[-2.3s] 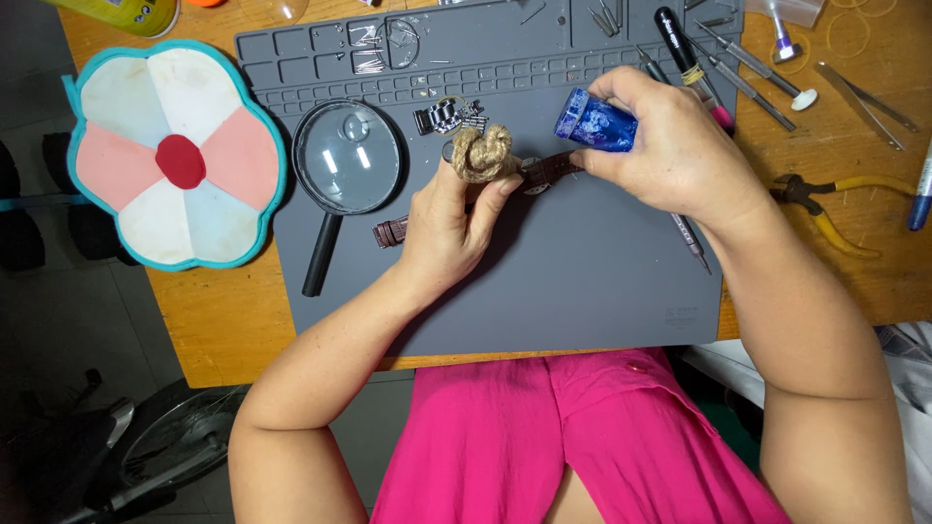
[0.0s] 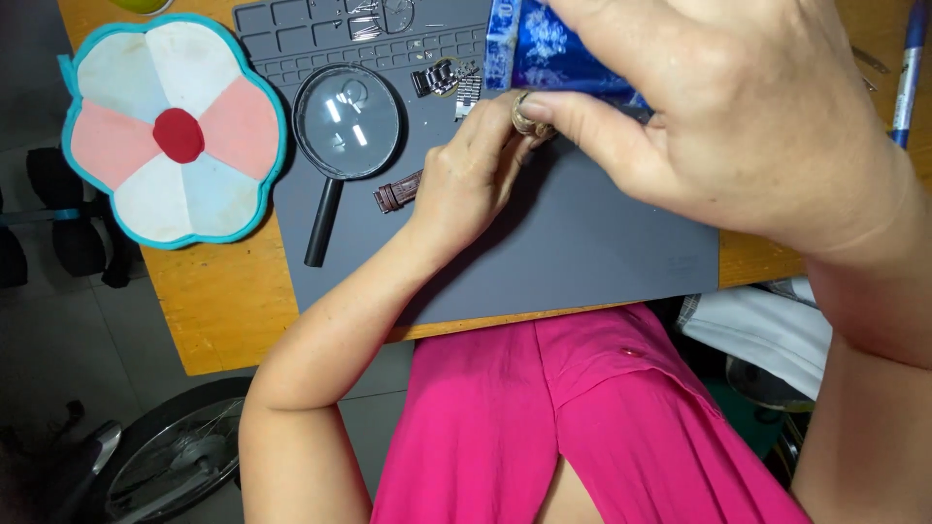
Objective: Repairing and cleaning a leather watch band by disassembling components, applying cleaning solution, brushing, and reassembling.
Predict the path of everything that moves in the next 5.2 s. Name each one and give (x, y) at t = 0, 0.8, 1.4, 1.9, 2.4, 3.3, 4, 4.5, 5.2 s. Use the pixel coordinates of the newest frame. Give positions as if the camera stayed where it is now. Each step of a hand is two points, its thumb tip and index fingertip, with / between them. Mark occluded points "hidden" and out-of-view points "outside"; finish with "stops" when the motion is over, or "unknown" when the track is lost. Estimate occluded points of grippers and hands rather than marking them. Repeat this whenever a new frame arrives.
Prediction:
blue mallet: hidden (590, 91) outside outside outside stops
twine-wrapped hole punch: (530, 116) (534, 112) (536, 109) (516, 105) (539, 99) (673, 64) (524, 112) (522, 102) (578, 128)
watch with brown leather strap: (405, 191) (402, 188) (403, 189) (487, 150) (392, 193) (482, 134) (486, 135) (481, 144) (493, 90)
left hand: (529, 140)/(525, 103) (530, 143)/(525, 102) (526, 139)/(523, 99) (517, 134)/(517, 100) (525, 134)/(521, 97) (473, 94)/(478, 83) (486, 108)/(483, 78) (486, 105)/(483, 72) (484, 104)/(493, 67)

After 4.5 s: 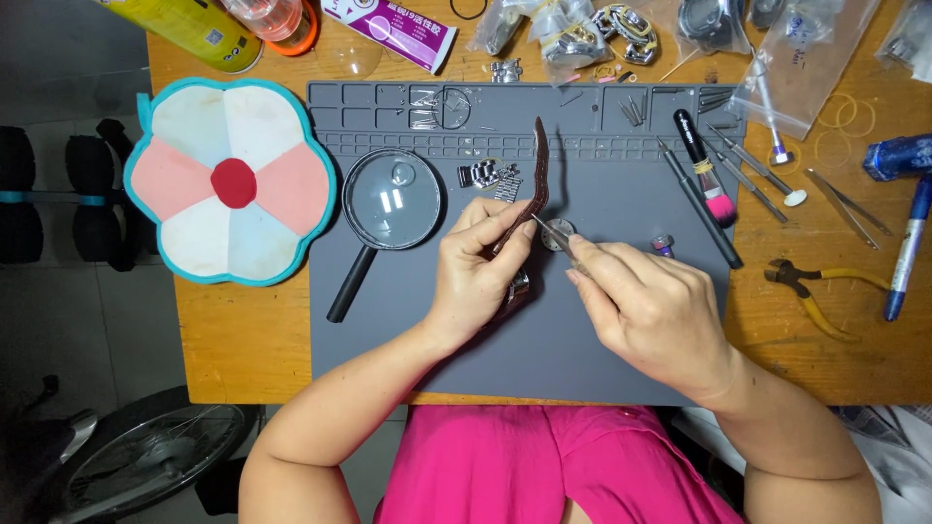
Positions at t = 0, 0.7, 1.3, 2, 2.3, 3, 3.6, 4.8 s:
twine-wrapped hole punch: (568, 245) (615, 277) (604, 275) (662, 270) (617, 267) (592, 279) (579, 280) (584, 276)
watch with brown leather strap: (521, 262) (542, 226) (541, 213) (519, 274) (523, 276) (518, 260) (551, 218) (548, 226)
left hand: (532, 228)/(534, 201) (532, 235)/(546, 209) (519, 235)/(541, 208) (532, 237)/(537, 218) (539, 242)/(543, 211) (538, 245)/(538, 214) (520, 248)/(544, 216) (527, 247)/(547, 220)
right hand: (576, 265)/(573, 252) (597, 271)/(580, 254) (589, 262)/(571, 252) (656, 288)/(648, 256) (610, 285)/(610, 247) (585, 280)/(570, 264) (574, 277)/(565, 260) (584, 279)/(568, 254)

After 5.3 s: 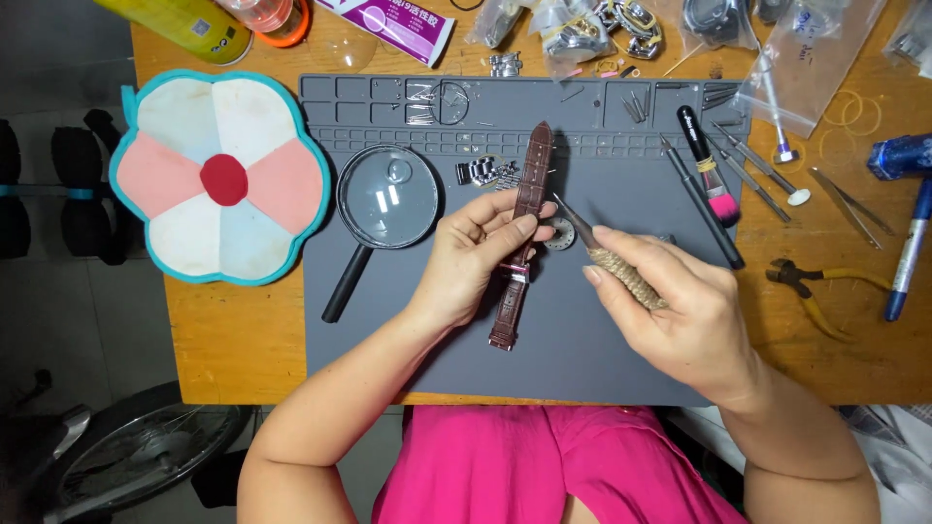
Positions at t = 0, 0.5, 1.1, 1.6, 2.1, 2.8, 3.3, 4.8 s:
twine-wrapped hole punch: (606, 259) (589, 271) (558, 244) (551, 244) (608, 266) (590, 270) (555, 244) (588, 266)
watch with brown leather strap: (520, 255) (514, 246) (553, 208) (551, 212) (507, 255) (514, 244) (533, 219) (515, 231)
left hand: (533, 221)/(539, 193) (534, 229)/(534, 197) (528, 241)/(545, 207) (523, 239)/(542, 212) (519, 217)/(522, 194) (535, 232)/(540, 209) (521, 236)/(537, 210) (535, 229)/(539, 202)
right hand: (593, 260)/(591, 235) (584, 267)/(572, 250) (579, 272)/(569, 254) (571, 272)/(555, 250) (596, 282)/(594, 245) (582, 274)/(574, 247) (577, 269)/(560, 251) (581, 270)/(572, 243)

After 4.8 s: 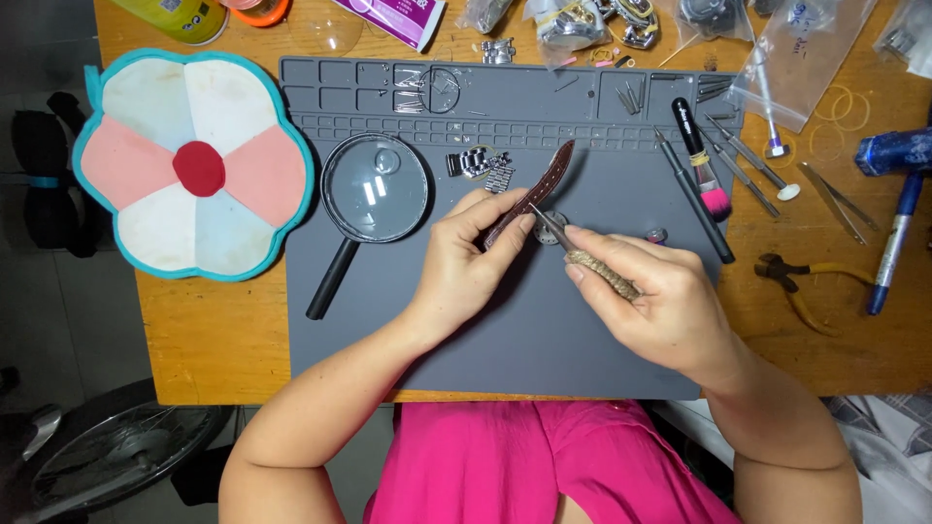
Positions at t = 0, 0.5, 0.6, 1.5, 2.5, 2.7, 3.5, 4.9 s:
twine-wrapped hole punch: (582, 259) (571, 257) (597, 259) (587, 258) (648, 212) (660, 198) (638, 221) (596, 230)
watch with brown leather strap: (507, 223) (548, 189) (554, 188) (532, 209) (518, 330) (527, 321) (518, 261) (521, 235)
left hand: (527, 221)/(531, 193) (519, 231)/(541, 201) (523, 228)/(542, 197) (526, 226)/(542, 192) (565, 257)/(604, 262) (573, 254)/(614, 239) (542, 212)/(554, 168) (550, 198)/(558, 166)
right hand: (575, 263)/(566, 235) (568, 264)/(555, 234) (584, 257)/(565, 234) (582, 262)/(569, 234) (595, 232)/(609, 195) (612, 212)/(623, 175) (632, 233)/(635, 172) (587, 228)/(580, 216)

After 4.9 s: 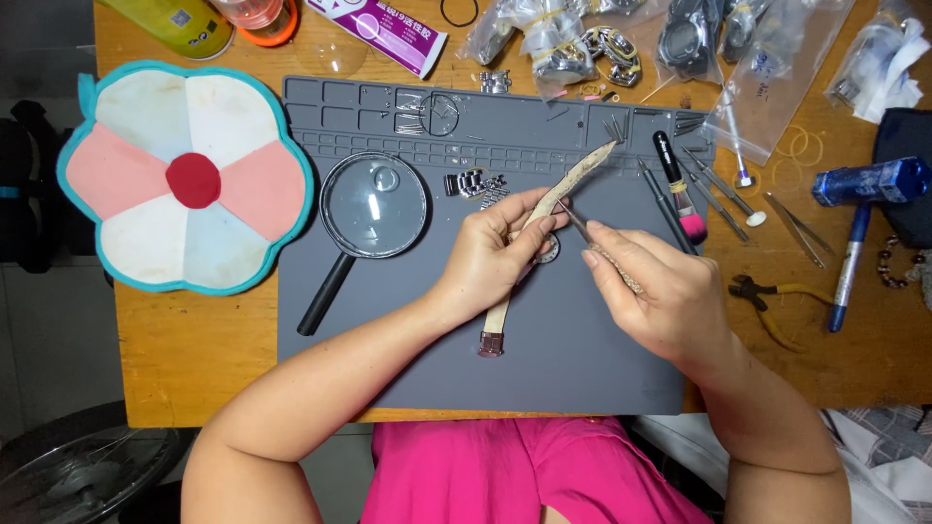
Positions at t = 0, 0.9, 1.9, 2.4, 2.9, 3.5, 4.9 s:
twine-wrapped hole punch: (601, 250) (604, 245) (598, 247) (581, 225) (620, 263) (618, 245) (606, 229)
watch with brown leather strap: (524, 255) (522, 242) (522, 250) (532, 238) (552, 238) (522, 267) (518, 263)
left hand: (553, 220)/(560, 190) (556, 216)/(562, 186) (555, 221)/(562, 193) (555, 225)/(566, 194) (543, 234)/(578, 194) (551, 209)/(556, 192) (548, 212)/(561, 189)
right hand: (592, 248)/(586, 237) (598, 240)/(589, 226) (598, 244)/(588, 233) (599, 246)/(593, 233) (619, 248)/(607, 233) (628, 262)/(615, 229) (631, 234)/(630, 227)

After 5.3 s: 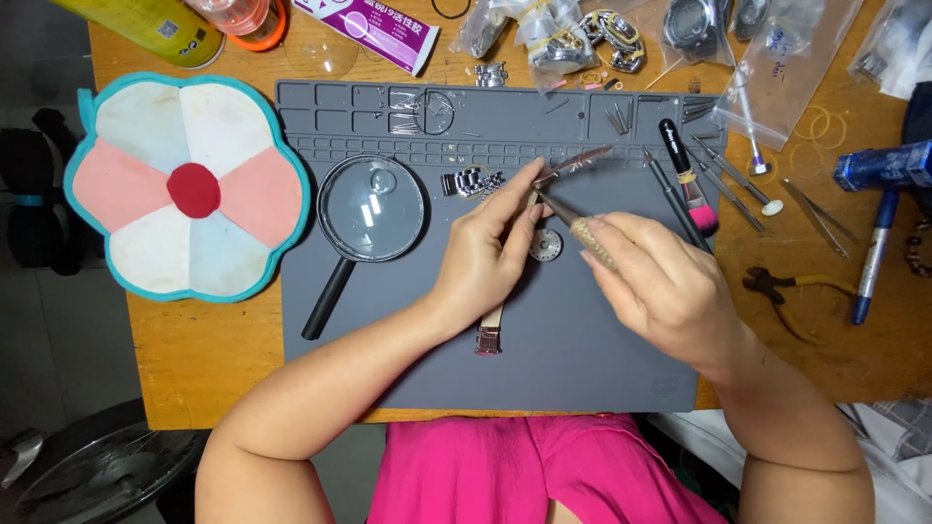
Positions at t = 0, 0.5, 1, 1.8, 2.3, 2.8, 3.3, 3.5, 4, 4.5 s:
twine-wrapped hole punch: (585, 234) (564, 227) (600, 227) (639, 177) (620, 229) stops
watch with brown leather strap: (517, 240) (521, 242) (519, 242) (541, 210) (525, 193) (533, 204) (585, 253) (585, 254) (540, 204) (526, 225)
left hand: (534, 212)/(542, 163) (526, 219)/(553, 181) (539, 214)/(545, 162) (535, 197)/(569, 181) (512, 175)/(549, 154) (526, 190)/(562, 180) (580, 269)/(586, 287) (579, 253)/(566, 285) (531, 215)/(548, 189) (515, 231)/(530, 217)
right hand: (588, 246)/(588, 226) (581, 259)/(574, 232) (601, 237)/(597, 208) (644, 196)/(643, 163) (613, 250)/(618, 189) (589, 240)/(620, 194) (660, 172)/(659, 204) (824, 98)/(824, 104) (687, 184)/(692, 188) (806, 166)/(808, 173)

